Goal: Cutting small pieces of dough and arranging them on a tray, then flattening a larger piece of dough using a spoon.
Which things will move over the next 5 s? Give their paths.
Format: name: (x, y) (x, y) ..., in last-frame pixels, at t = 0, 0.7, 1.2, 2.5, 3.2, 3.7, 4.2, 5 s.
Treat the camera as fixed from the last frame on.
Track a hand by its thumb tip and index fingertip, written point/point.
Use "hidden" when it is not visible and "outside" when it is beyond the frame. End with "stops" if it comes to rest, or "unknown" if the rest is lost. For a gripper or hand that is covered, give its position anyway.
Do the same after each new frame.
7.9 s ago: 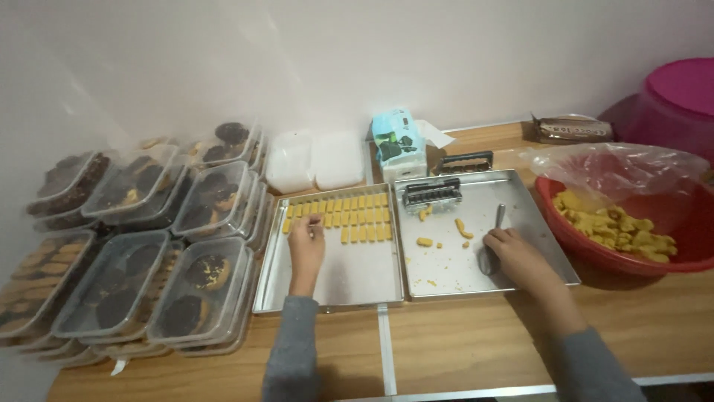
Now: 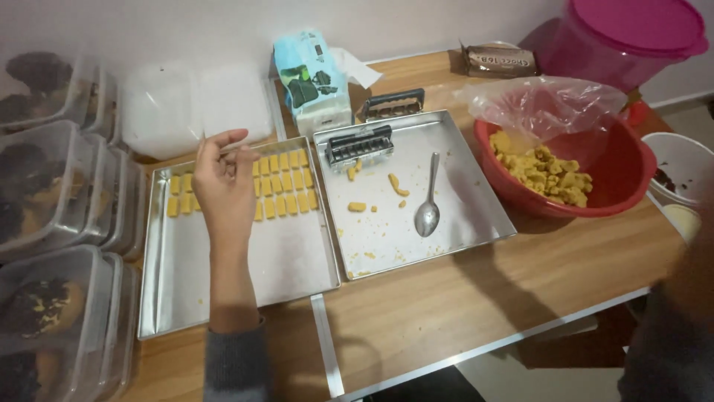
large lump of yellow dough: hidden hidden hidden (582, 150) (571, 168) (582, 134) (516, 144) (368, 196)
left hand: (244, 149)/(246, 135) (244, 150)/(246, 137) (244, 149)/(247, 140) (278, 188)/(285, 180) (280, 196)/(287, 188) (276, 196)/(283, 185) (296, 199)/(303, 190) (337, 216)/(349, 210)
right hand: (632, 152)/(617, 111) (508, 180)/(498, 164) (548, 143)/(544, 131) (584, 130)/(576, 143) (556, 172)/(566, 162) (562, 155)/(574, 135) (495, 125)/(494, 145) (377, 220)/(360, 180)

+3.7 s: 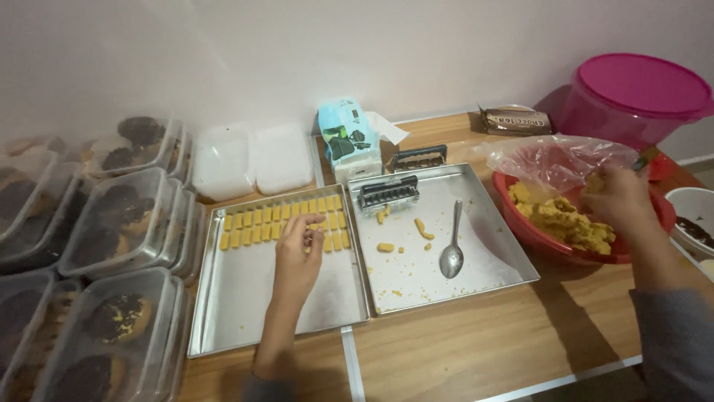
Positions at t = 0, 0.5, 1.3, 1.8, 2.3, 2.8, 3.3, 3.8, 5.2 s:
large lump of yellow dough: (595, 183) (531, 191) (397, 236) (403, 242) (400, 243) (427, 213) (424, 223) (421, 219) (421, 225)
left hand: (319, 230)/(325, 222) (335, 234)/(342, 227) (369, 252)/(379, 247) (385, 251)/(391, 232) (380, 247)/(385, 241) (377, 242)/(383, 237) (392, 230)/(399, 214) (402, 239)/(396, 215) (386, 231)/(397, 232)
right hand: (577, 202)/(587, 185) (510, 175)/(511, 192) (404, 258)/(390, 221) (401, 256)/(390, 239) (402, 249)/(394, 238) (429, 218)/(420, 202) (422, 254)/(415, 210) (419, 235)/(413, 208) (434, 231)/(413, 226)

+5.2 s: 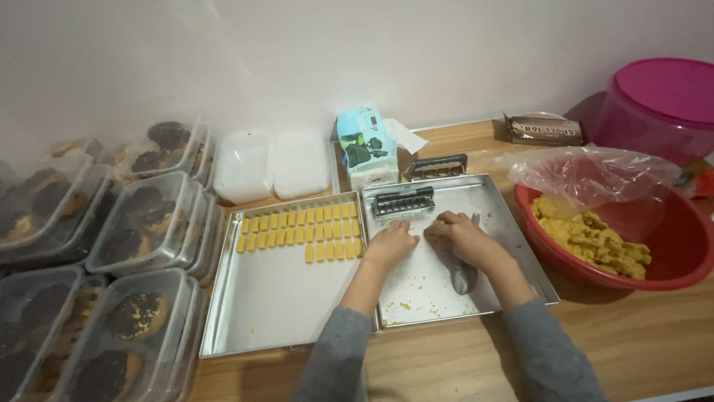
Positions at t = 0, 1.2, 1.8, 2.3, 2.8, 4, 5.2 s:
large lump of yellow dough: (437, 236) (433, 215) (428, 224) (422, 234) (411, 241) (405, 230) (415, 237)
left hand: (401, 240)/(412, 241) (401, 225)/(397, 208) (413, 228)/(420, 224) (407, 228)/(412, 227) (433, 224)/(416, 232) (425, 236)/(398, 200) (420, 224)/(392, 185)
right hand: (450, 242)/(429, 236) (426, 221)/(431, 201) (416, 229)/(418, 212) (412, 249)/(409, 223) (407, 257)/(397, 223) (412, 244)/(407, 220) (411, 245)/(412, 223)

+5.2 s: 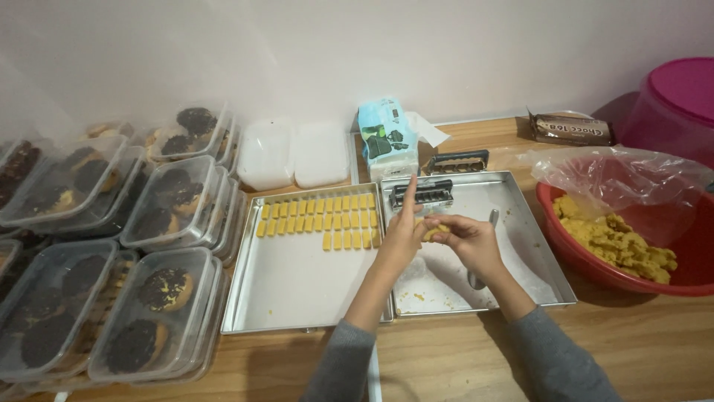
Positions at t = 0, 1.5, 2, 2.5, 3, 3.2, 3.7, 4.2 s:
large lump of yellow dough: (433, 229) (442, 218) (432, 226) (441, 230) (433, 233) (436, 238) (434, 244) (435, 245)
left hand: (439, 216)/(413, 177) (432, 209)/(436, 204) (439, 231)/(429, 206) (437, 224)/(435, 222) (439, 244)/(433, 226) (433, 239)/(430, 224) (424, 248)/(433, 238) (423, 258)/(428, 239)
right hand: (428, 237)/(430, 215) (444, 228)/(443, 194) (438, 234)/(435, 214) (441, 239)/(435, 214) (440, 244)/(437, 224) (441, 250)/(435, 226) (444, 249)/(439, 238) (443, 254)/(437, 234)

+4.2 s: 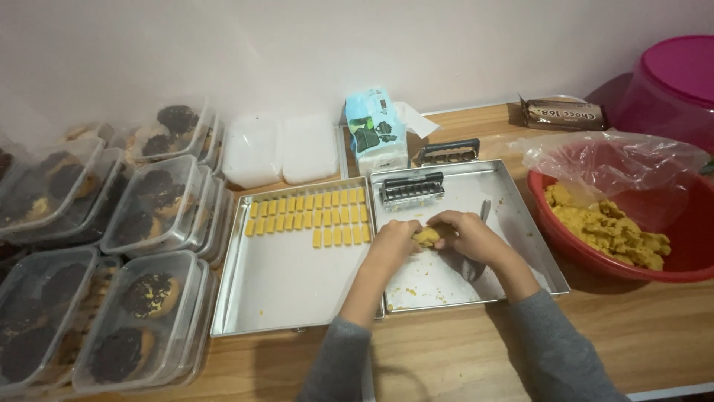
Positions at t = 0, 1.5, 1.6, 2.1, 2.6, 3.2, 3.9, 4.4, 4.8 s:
metal spoon: (472, 262) (472, 262) (472, 262) (472, 262) (476, 254) (432, 230) (430, 205) (433, 214) (413, 223)
large lump of yellow dough: (426, 237) (422, 223) stops
left hand: (414, 250)/(420, 231) (409, 238)/(419, 225) (409, 237)/(418, 224) (406, 241)/(419, 221) (442, 285)/(427, 277) (456, 319)/(424, 290) (450, 317)/(425, 297) (449, 319)/(420, 301) (437, 311)/(417, 297)
right hand: (435, 246)/(428, 226) (457, 236)/(426, 217) (450, 234)/(427, 214) (471, 236)/(447, 211) (488, 241)/(471, 240) (438, 231)/(414, 216) (441, 207)/(440, 212) (452, 201)/(459, 206) (444, 224)/(430, 213)

